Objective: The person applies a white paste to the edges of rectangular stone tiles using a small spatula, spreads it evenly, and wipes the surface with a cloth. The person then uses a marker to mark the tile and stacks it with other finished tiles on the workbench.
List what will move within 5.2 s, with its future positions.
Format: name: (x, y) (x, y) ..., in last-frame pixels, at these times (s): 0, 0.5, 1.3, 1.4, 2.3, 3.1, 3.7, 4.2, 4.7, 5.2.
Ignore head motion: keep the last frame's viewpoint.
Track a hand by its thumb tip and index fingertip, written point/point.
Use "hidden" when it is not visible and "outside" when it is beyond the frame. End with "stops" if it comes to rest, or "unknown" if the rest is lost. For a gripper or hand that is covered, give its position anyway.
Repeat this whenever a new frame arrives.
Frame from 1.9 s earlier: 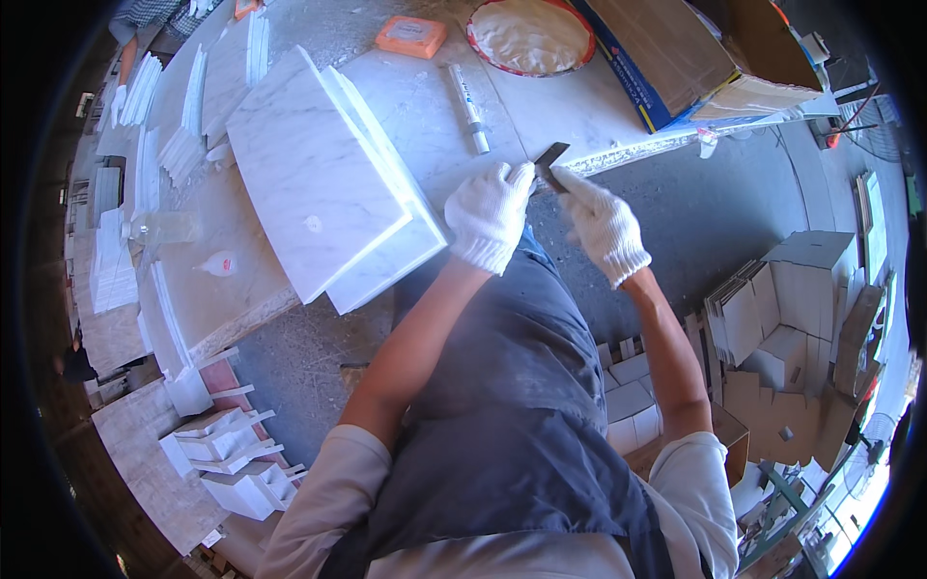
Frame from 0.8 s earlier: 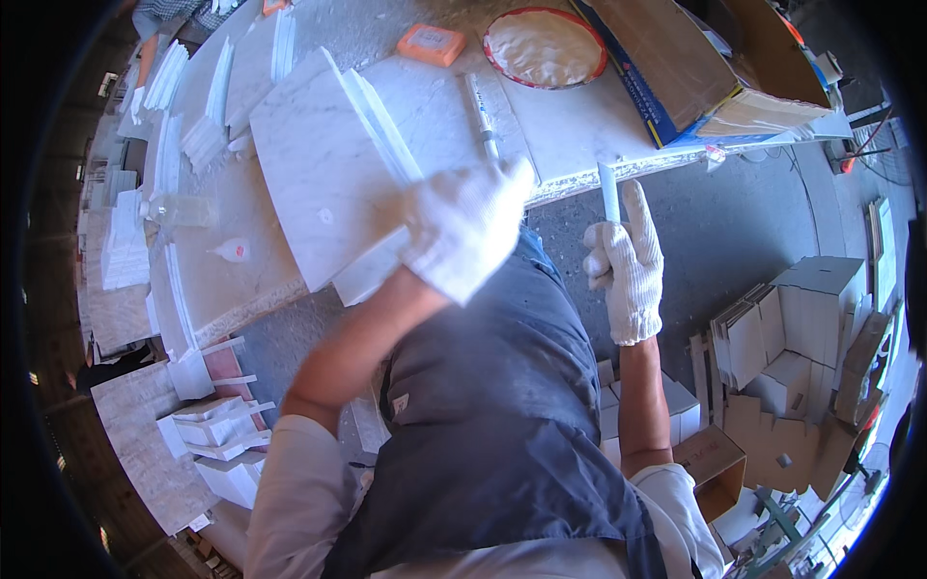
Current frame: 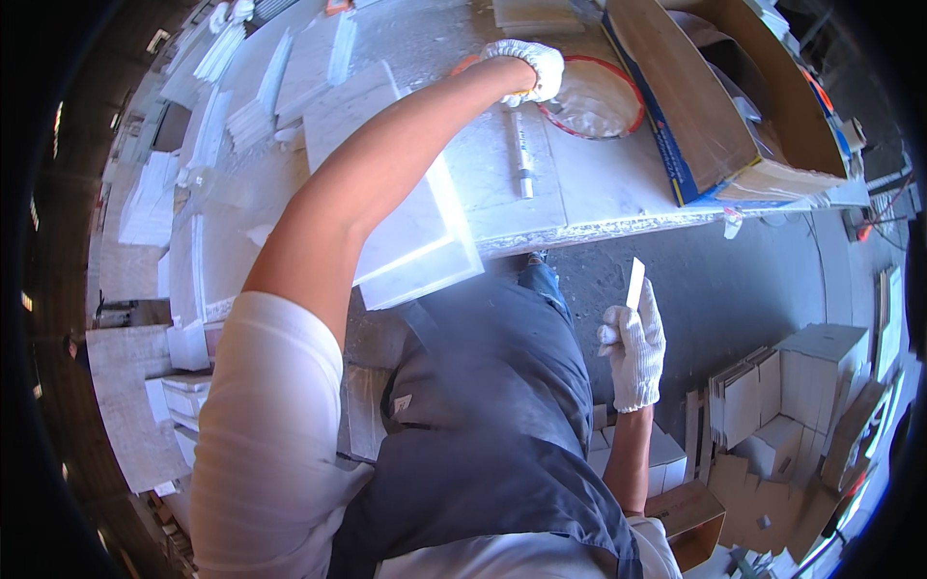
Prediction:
long metal blade: (636, 284) (622, 277) (481, 209) (443, 218) (381, 228) (376, 218) (378, 236) (429, 285) (446, 283) (453, 280)
small white glue bottle with red label: (262, 234) (262, 234) (262, 234) (262, 234) (263, 232) (263, 233) (259, 239) (305, 245) (319, 250) (330, 244)
left hand: (553, 93)/(541, 86) (394, 99)/(399, 102) (290, 254)/(254, 259) (286, 240)/(250, 244) (281, 224)/(266, 229) (280, 224)/(266, 228) (273, 230)/(267, 231) (326, 260)/(303, 223) (325, 269)/(322, 234) (323, 263)/(323, 226)
right hand: (629, 308)/(642, 283) (609, 296)/(597, 289) (492, 231)/(489, 188) (463, 238)/(454, 201) (399, 239)/(391, 215) (400, 234)/(389, 210) (403, 266)/(382, 233) (451, 316)/(438, 284) (465, 316)/(458, 286) (470, 316)/(463, 284)

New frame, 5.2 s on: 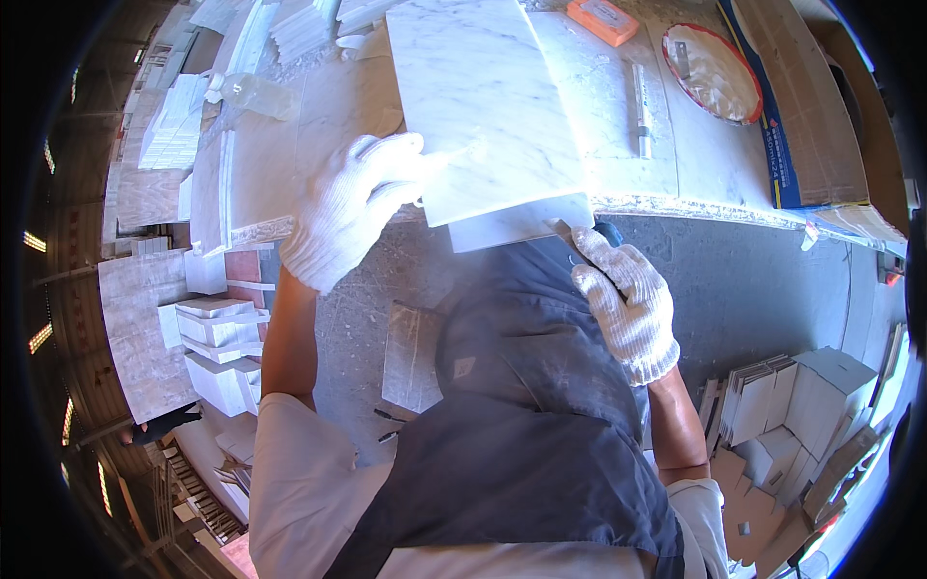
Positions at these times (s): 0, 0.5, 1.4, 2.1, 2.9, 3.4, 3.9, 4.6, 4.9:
long metal blade: (568, 234) (567, 233) (570, 232) (570, 232) (571, 231) (574, 232) (599, 229) (730, 123) (720, 112)
small white glue bottle with red label: (426, 168) (428, 169) (430, 168) (432, 164) (431, 165) (433, 165) (318, 131) (310, 153) (312, 152)
left hand: (403, 190)/(407, 145) (413, 183)/(413, 150) (413, 184)/(413, 145) (408, 182)/(411, 140) (408, 183)/(410, 143) (414, 181)/(418, 144) (326, 142)/(324, 119) (327, 156)/(308, 148) (329, 158)/(297, 153)
right hand: (580, 279)/(580, 241) (581, 278)/(581, 241) (582, 278)/(582, 247) (583, 274)/(588, 237) (584, 274)/(587, 240) (585, 275)/(589, 241) (616, 269)/(612, 220) (748, 147)/(747, 135) (737, 123)/(733, 121)

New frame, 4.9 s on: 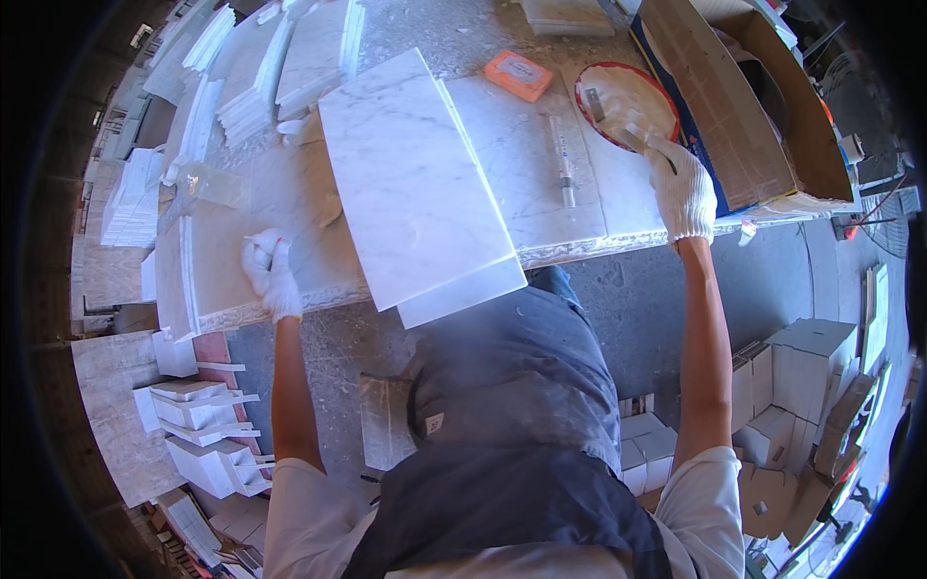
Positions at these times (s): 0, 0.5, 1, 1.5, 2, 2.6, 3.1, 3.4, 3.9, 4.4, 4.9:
long metal blade: (639, 143) (635, 141) (562, 171) (454, 214) (450, 221) (519, 172) (624, 210) (641, 217) (651, 213) (645, 204) (541, 186)
left hand: (282, 243)/(252, 239) (282, 272)/(250, 270) (356, 271)/(331, 259) (367, 263)/(347, 252) (367, 262)/(348, 252) (341, 261)/(313, 242) (424, 240)/(421, 189) (388, 256)/(379, 196) (298, 239)/(309, 233) (405, 270)/(379, 217) (360, 232)/(322, 190)
right hand: (655, 151)/(653, 148) (649, 143)/(644, 144) (592, 178)/(582, 169) (484, 216)/(483, 199) (482, 222)/(480, 206) (546, 208)/(538, 176) (637, 250)/(611, 222) (647, 254)/(623, 234) (654, 252)/(642, 236) (637, 239)/(612, 226) (559, 226)/(553, 197)

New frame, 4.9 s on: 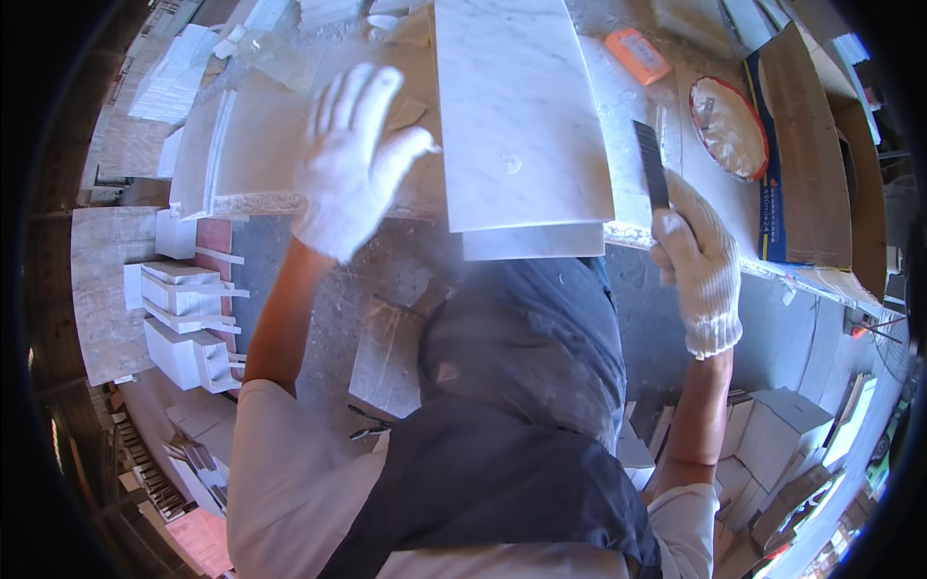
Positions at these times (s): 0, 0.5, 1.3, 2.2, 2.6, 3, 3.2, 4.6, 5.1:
long metal blade: (652, 166) (539, 163) (515, 153) (656, 173) (678, 198) (698, 211) (659, 184) (500, 137) (503, 123)
left hand: (457, 141)/(426, 84) (441, 222)/(412, 173) (474, 231)/(455, 189) (463, 223)/(448, 184) (488, 195)/(481, 152) (465, 120)/(426, 74) (559, 169)/(547, 109) (467, 228)/(454, 186) (467, 227)/(453, 186)
right hand: (659, 211)/(657, 182) (567, 208)/(566, 165) (537, 200)/(527, 151) (660, 217)/(664, 178) (673, 237)/(679, 201) (691, 248)/(695, 213) (664, 239)/(665, 198) (538, 157)/(520, 124) (537, 160)/(515, 124)

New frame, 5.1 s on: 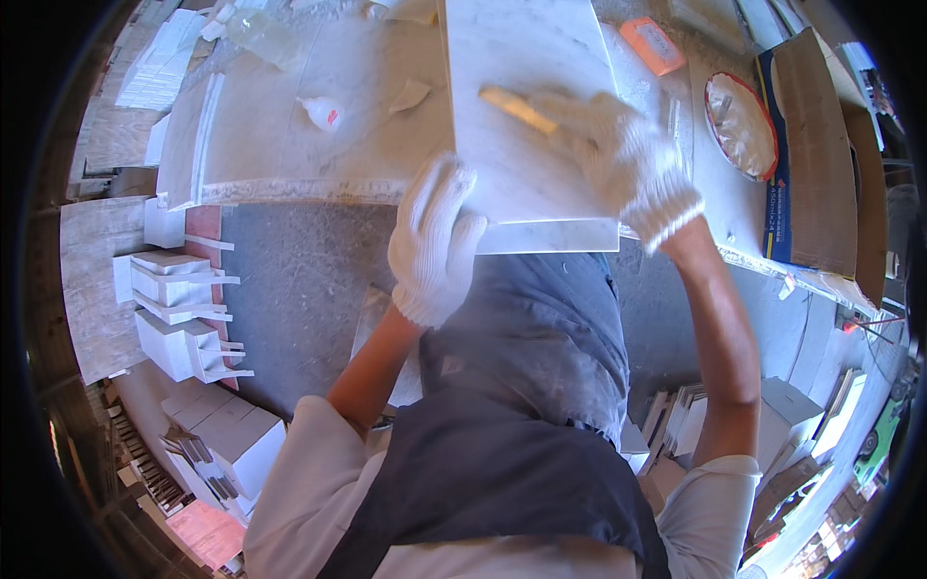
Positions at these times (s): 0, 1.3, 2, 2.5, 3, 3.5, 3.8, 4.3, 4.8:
long metal blade: (520, 110) (485, 107) (516, 104) (507, 146) (652, 198) (659, 256) (647, 228) (637, 257) (658, 253)
metal scraper blade: (724, 109) (724, 109) (724, 109) (724, 109) (724, 109) (724, 109) (724, 109) (739, 119) (757, 132)
left hand: (477, 218)/(462, 175) (463, 240)/(429, 196) (474, 283)/(460, 252) (534, 337)/(540, 327) (573, 340)/(575, 311) (648, 302)/(652, 282) (635, 268)/(637, 258) (622, 288)/(620, 278) (642, 278)/(641, 276)
right hand: (555, 151)/(533, 111) (516, 147)/(481, 111) (550, 137)/(523, 108) (551, 156)/(529, 129) (664, 243)/(659, 203) (656, 296)/(660, 263) (723, 285)/(700, 258) (710, 101)/(718, 76) (780, 147)/(787, 132)

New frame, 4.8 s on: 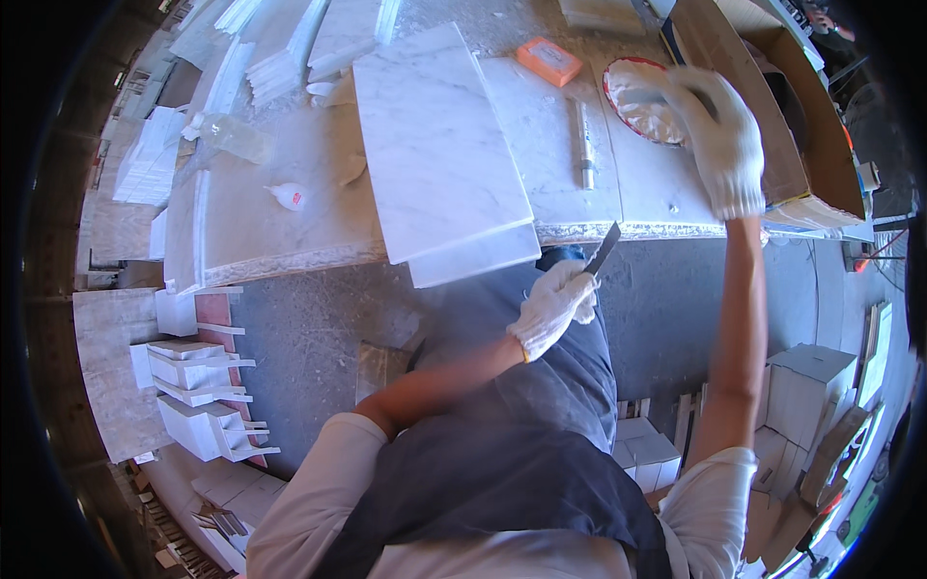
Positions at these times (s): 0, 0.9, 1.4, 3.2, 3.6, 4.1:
long metal blade: (603, 250) (626, 216) (625, 220) (629, 221) stops
metal scraper blade: (642, 96) (626, 212) (648, 210) (650, 208) (637, 214) (649, 219)
left hand: (592, 278)/(594, 277) (616, 229)/(612, 234) (615, 231)/(611, 233) (616, 227)/(613, 231) (618, 229)/(614, 232) (608, 238)/(618, 231)
right hand: (673, 98)/(677, 81) (636, 244)/(637, 223) (645, 237)/(648, 216) (646, 237)/(650, 219) (646, 238)/(652, 216) (663, 246)/(666, 222)

